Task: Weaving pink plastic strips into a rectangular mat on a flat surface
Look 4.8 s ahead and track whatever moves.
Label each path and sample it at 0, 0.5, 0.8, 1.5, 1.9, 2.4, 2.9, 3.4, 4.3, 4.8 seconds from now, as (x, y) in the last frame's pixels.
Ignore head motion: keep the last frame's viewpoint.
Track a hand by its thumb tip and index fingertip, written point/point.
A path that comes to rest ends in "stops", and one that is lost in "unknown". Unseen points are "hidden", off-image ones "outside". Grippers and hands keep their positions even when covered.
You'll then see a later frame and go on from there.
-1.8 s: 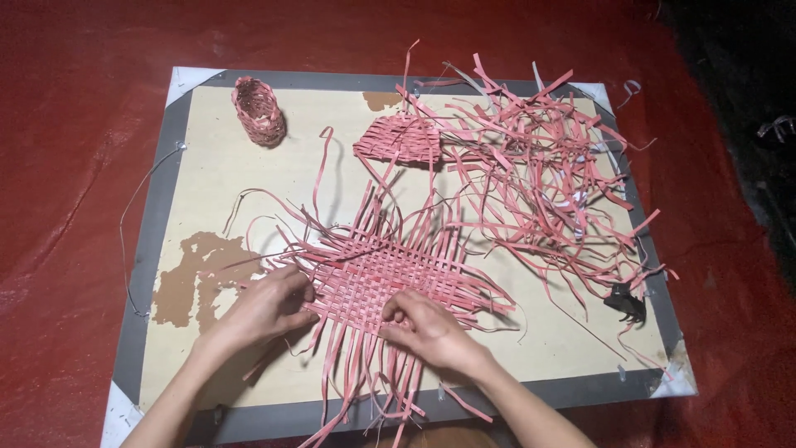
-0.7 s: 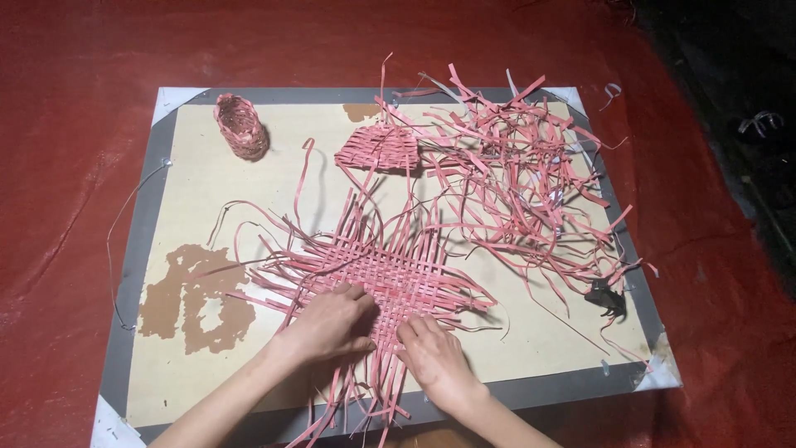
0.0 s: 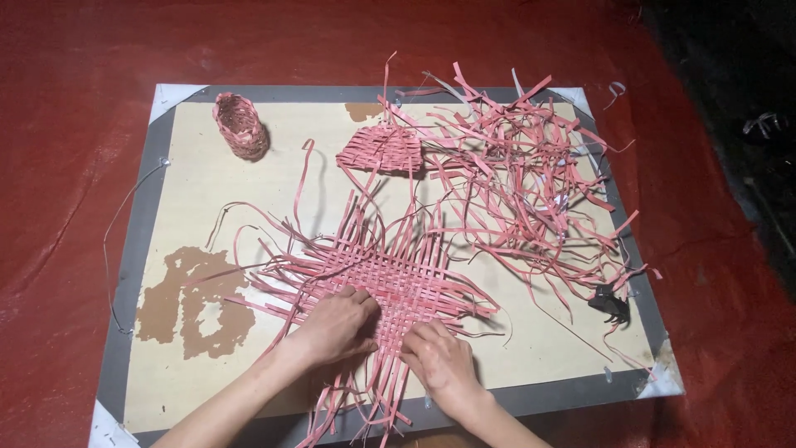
pink woven mat with loose strip ends: (379, 294) (376, 306) (374, 302) (355, 319) (359, 319) stops
long thin pink plastic strip: hidden hidden (323, 238) (234, 112) (274, 165) (265, 162) stops
left hand: (377, 348)/(368, 313) (318, 300)/(344, 284) (337, 269)/(340, 255) (188, 213)/(210, 190) (247, 218)/(261, 214) (337, 301)/(344, 267) (343, 310)/(345, 265) (337, 302)/(344, 270) (342, 299)/(349, 274) (338, 303)/(346, 261)
right hand: (400, 355)/(410, 351) (381, 337)/(394, 291) (365, 324)/(397, 276) (367, 340)/(390, 283) (371, 321)/(389, 273) (373, 314)/(397, 272) (374, 311)/(387, 269) (373, 310)/(387, 270) (375, 310)/(393, 277) (374, 311)/(398, 268)

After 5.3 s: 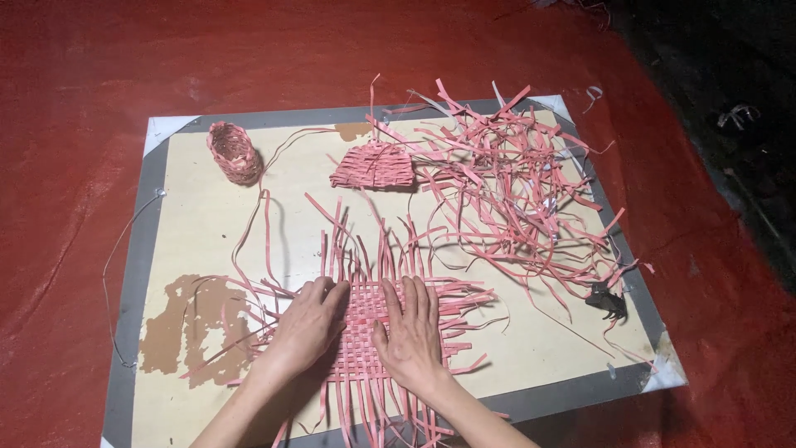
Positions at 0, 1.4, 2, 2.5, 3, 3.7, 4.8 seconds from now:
pink woven mat with loose strip ends: (364, 330) (368, 329) (373, 329) (373, 329) (372, 329) (373, 329) (365, 357)
left hand: (342, 322)/(345, 283) (341, 321)/(343, 283) (332, 316)/(364, 282) (334, 314)/(369, 280) (327, 313)/(369, 279) (328, 314)/(369, 278) (247, 348)/(267, 311)
right hand: (376, 321)/(387, 280) (399, 310)/(405, 277) (401, 310)/(398, 270) (401, 309)/(402, 277) (402, 307)/(403, 280) (400, 309)/(404, 279) (442, 319)/(437, 282)

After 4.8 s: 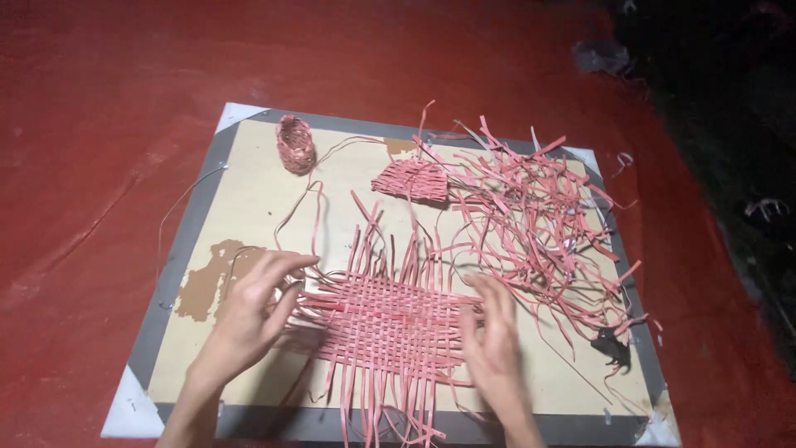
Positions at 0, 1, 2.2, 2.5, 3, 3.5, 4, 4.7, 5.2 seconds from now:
pink woven mat with loose strip ends: (387, 326) (375, 317) (377, 313) (378, 312) (379, 311) (381, 315) (380, 316) (400, 324) (398, 321)
left hand: (293, 288)/(317, 261) (351, 283)/(360, 270) (344, 284)/(365, 275) (344, 285)/(371, 272) (344, 286)/(370, 272) (345, 289)/(373, 267) (348, 288)/(372, 273) (337, 313)/(350, 283) (421, 310)/(459, 298)
right hand: (464, 305)/(464, 274) (391, 306)/(399, 273) (390, 299)/(398, 275) (393, 299)/(396, 276) (393, 298)/(400, 277) (392, 298)/(397, 270) (394, 302)/(397, 277) (476, 335)/(464, 315) (453, 379)/(451, 355)

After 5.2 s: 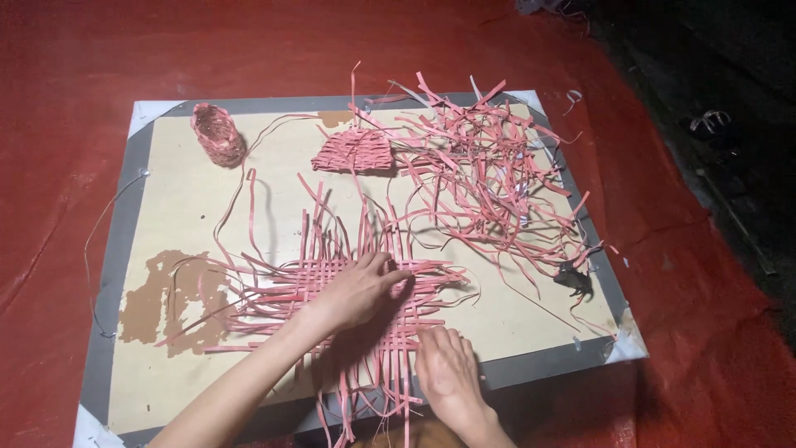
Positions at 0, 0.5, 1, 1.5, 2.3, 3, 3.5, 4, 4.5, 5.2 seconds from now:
left hand: (376, 290)/(412, 270) (376, 281)/(415, 260) (376, 278)/(415, 261) (381, 299)/(419, 252) (377, 298)/(412, 251) (388, 315)/(413, 251) (387, 314)/(412, 251) (388, 314)/(411, 250) (388, 312)/(415, 248) (362, 324)/(379, 275)
right hand: (420, 350)/(415, 328) (413, 347)/(418, 313) (413, 345)/(411, 313) (410, 346)/(407, 313) (426, 353)/(421, 320) (412, 360)/(410, 322) (409, 362)/(421, 310) (412, 359)/(412, 305) (411, 361)/(411, 306) (458, 253)/(451, 224)

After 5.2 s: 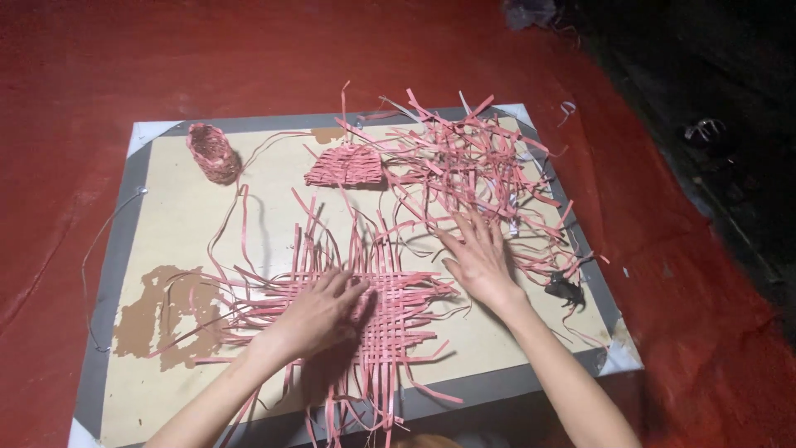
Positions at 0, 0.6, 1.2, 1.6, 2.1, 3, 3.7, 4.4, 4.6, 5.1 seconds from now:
pink woven mat with loose strip ends: (341, 317) (321, 320) (322, 321) (313, 322) (313, 322) (313, 319) (321, 321) stops
left hand: (349, 336)/(367, 287) (333, 345)/(322, 289) (348, 273)/(367, 263) (338, 280)/(366, 266) (348, 282)/(367, 275) (353, 279)/(371, 272) (359, 315)/(372, 276) stops
right hand: (446, 264)/(438, 236) (450, 243)/(455, 224) (366, 338)/(380, 303) (361, 330)/(375, 296) (360, 328)/(372, 293) (362, 325)/(371, 290) (377, 339)/(384, 311) (378, 336)/(380, 300) (378, 336)/(381, 300) (376, 338)/(382, 307)

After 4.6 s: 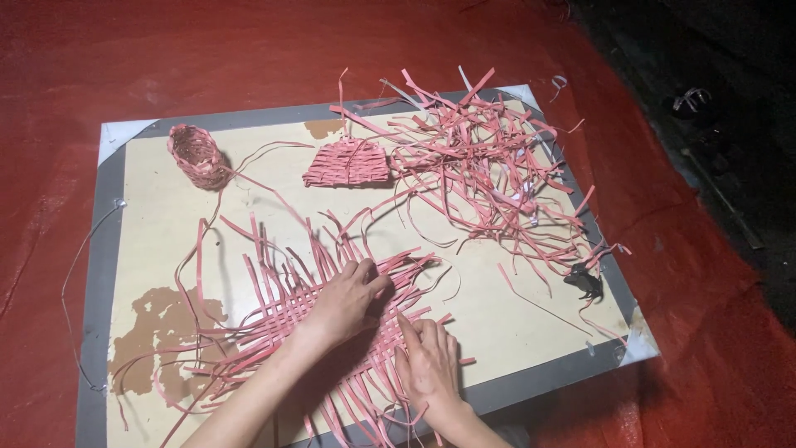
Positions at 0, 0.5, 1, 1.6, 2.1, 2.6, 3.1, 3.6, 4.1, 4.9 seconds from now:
pink woven mat with loose strip ends: (336, 335) (335, 335) (334, 334) (337, 336) (344, 341) (335, 337) (349, 343) (344, 338) (345, 334) (374, 342)
left hand: (376, 324)/(384, 283) (374, 323)/(383, 282) (374, 324)/(382, 283) (374, 322)/(383, 283) (368, 302)/(381, 273) (323, 371)/(307, 318) (336, 341)/(318, 292) (336, 333)/(326, 293) (336, 330)/(332, 293) (314, 371)/(301, 326)
right hand: (398, 350)/(399, 312) (398, 355)/(401, 321) (397, 356)/(399, 323) (397, 359)/(397, 325) (440, 347)/(436, 311) (355, 336)/(364, 284) (365, 331)/(369, 282) (354, 322)/(362, 282) (357, 322)/(358, 282) (523, 212)/(514, 213)

